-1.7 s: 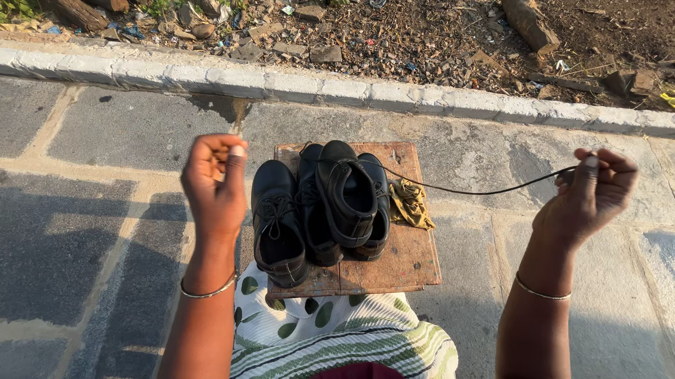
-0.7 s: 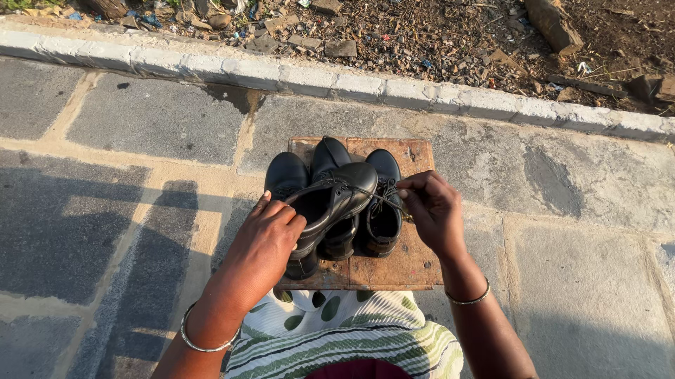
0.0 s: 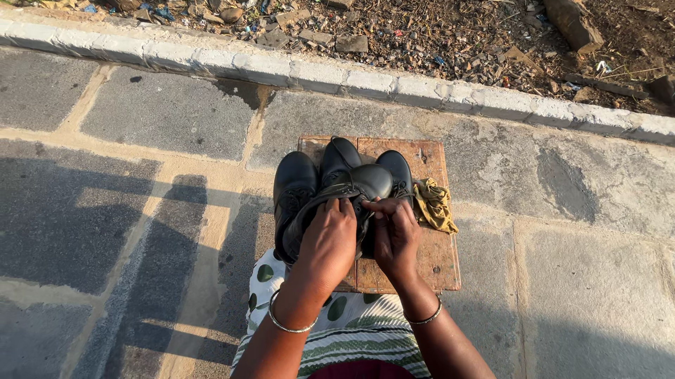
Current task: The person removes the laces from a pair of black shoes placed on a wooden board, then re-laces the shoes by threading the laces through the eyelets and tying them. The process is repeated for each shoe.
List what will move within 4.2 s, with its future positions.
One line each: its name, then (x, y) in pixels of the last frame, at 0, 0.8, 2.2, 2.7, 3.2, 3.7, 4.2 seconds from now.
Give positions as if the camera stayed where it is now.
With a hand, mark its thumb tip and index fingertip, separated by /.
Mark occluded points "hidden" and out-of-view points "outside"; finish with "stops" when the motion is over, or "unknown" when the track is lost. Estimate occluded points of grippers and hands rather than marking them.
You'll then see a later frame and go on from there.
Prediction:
black leather shoe: (335, 206) (343, 213) (346, 207) (344, 194) (339, 195) stops
black shoelace: (356, 192) (376, 206) (372, 192) (352, 203) (294, 232) (306, 224) (357, 184)
left hand: (344, 226)/(343, 207) (347, 223)/(347, 210) (364, 216)/(367, 209) (328, 237)/(332, 233) outside (246, 209)/(215, 191) (357, 220)/(352, 199)
right hand: (380, 210)/(371, 205) (443, 194)/(441, 190) (387, 213)/(377, 202) (387, 196)/(379, 174) (384, 194)/(378, 172) (378, 177)/(373, 165) (378, 185)/(374, 173)

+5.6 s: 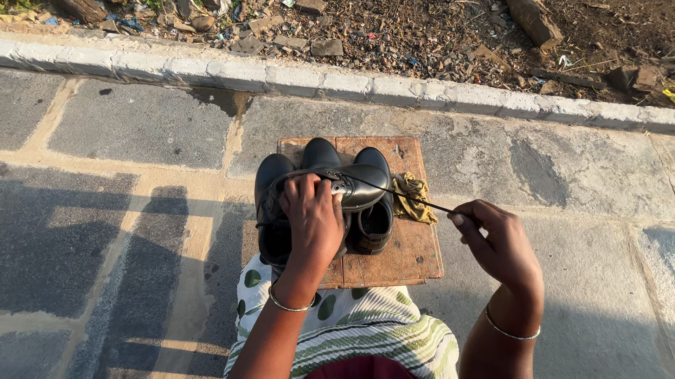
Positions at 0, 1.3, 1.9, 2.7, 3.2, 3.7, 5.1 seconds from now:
black shoelace: (388, 192) (345, 188) (344, 189) (307, 229) (310, 210) (271, 190) (334, 188)
left hand: (339, 197)/(330, 187) (332, 192)/(330, 184) (326, 188)/(323, 184) (254, 326)/(243, 323) (279, 220)/(265, 213) (116, 234)/(124, 231) (313, 225)/(310, 218)
right hand: (457, 218)/(455, 216) (358, 192)/(359, 186) (350, 202)/(358, 180) (354, 201)/(363, 185) (321, 235)/(320, 215) (382, 239)/(375, 232) (361, 225)/(364, 196)

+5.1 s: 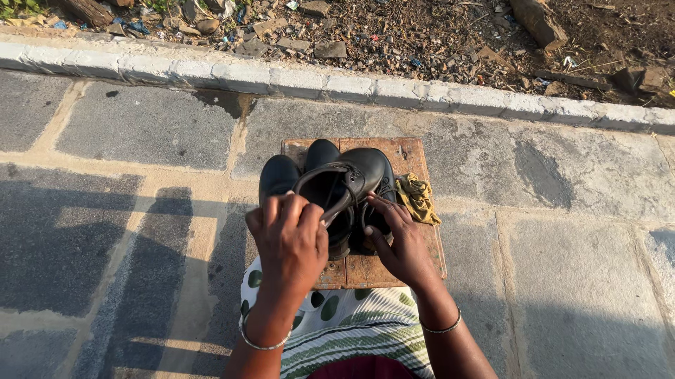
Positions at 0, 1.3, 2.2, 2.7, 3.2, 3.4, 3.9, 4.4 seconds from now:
black leather shoe: (337, 186) (337, 216) (331, 212) stops
black shoelace: (343, 189) (359, 236) (350, 258) (346, 227) (339, 202) (342, 200) (343, 190) (388, 198)
left hand: (321, 227)/(319, 220) (339, 206)/(330, 195) (373, 284)/(377, 274) (346, 246)/(343, 246) (339, 206)/(335, 207) (342, 204)/(337, 205) (343, 197)/(338, 200) (349, 256)/(334, 241)
right hand: (368, 227)/(372, 198) (377, 275)/(386, 276) (389, 339)/(393, 322) (374, 245)/(382, 232) (350, 205)/(350, 196) (352, 200)/(349, 198) (353, 192)/(349, 194) (513, 200)/(510, 198)

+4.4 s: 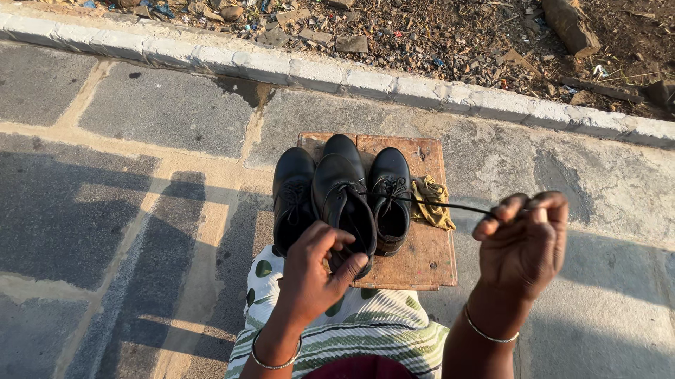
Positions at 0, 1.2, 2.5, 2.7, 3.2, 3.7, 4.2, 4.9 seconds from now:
black leather shoe: (344, 213) (344, 213) (359, 194) stops
black shoelace: (406, 199) (368, 251) (355, 169) (353, 168) (352, 165) (301, 165) (276, 190) (419, 186)
left hand: (362, 255)/(348, 238) (323, 237)/(322, 245) (351, 169)/(349, 160) (347, 170)/(340, 152) (343, 166)/(342, 153) (176, 171)/(154, 167) outside/(20, 295) (401, 231)/(383, 204)
right hand: (538, 212)/(534, 210) (515, 272)/(492, 279) (368, 170)/(362, 163) (364, 172)/(367, 161) (361, 169)/(364, 152) (409, 165)/(409, 158) (408, 175)/(402, 184) (505, 225)/(487, 228)

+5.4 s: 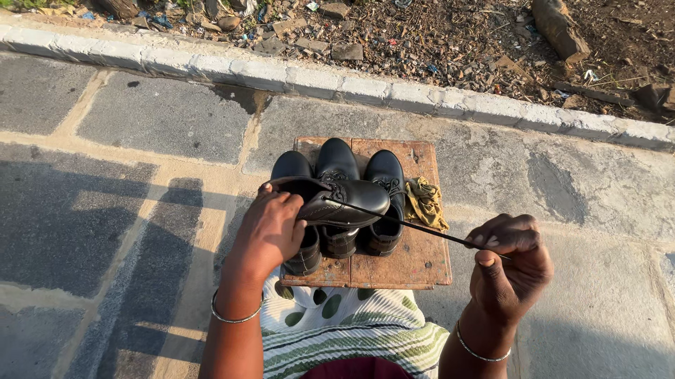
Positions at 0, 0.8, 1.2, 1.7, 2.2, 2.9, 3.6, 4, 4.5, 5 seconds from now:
black shoelace: (390, 219) (373, 233) (389, 236) (344, 211) (336, 205) (334, 203) (329, 200) (332, 204) (320, 188) (333, 192)
left hand: (298, 214)/(294, 208) (313, 198)/(321, 194) (305, 198)/(320, 194) (317, 208)/(328, 201) (328, 211)/(334, 203) (331, 211)/(337, 206) (332, 214)/(336, 207) (329, 202)/(330, 199) (283, 202)/(280, 191) (148, 236)/(141, 222)
right hand: (486, 251)/(493, 250) (456, 235)/(451, 231) (548, 281)/(528, 264) (359, 206)/(355, 197) (355, 208)/(339, 194) (346, 206)/(340, 202) (347, 221)/(334, 207) (368, 199)/(358, 183) (367, 193)/(359, 173) (366, 194)/(356, 176)

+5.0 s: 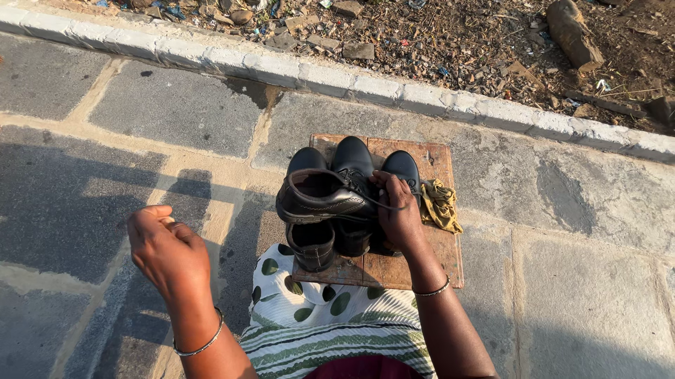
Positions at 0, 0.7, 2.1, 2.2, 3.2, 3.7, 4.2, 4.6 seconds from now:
black leather shoe: (335, 197) (340, 198) (349, 201) (349, 201) (344, 202) stops
black shoelace: (353, 189) (318, 191) (454, 207) (455, 203) (354, 186) stops
left hand: (175, 223)/(169, 209) (244, 196)/(248, 190) (340, 194)/(340, 181) (338, 194)/(339, 181) (335, 195)/(342, 182) (331, 197)/(340, 183) (334, 195)/(341, 189) (335, 202)/(340, 192)
right hand: (384, 194)/(375, 175) (370, 172)/(363, 165) (672, 281)/outside (653, 264)/(663, 259) (361, 205)/(361, 198) (359, 211)/(354, 196) (361, 210)/(358, 199) (362, 210)/(360, 200)

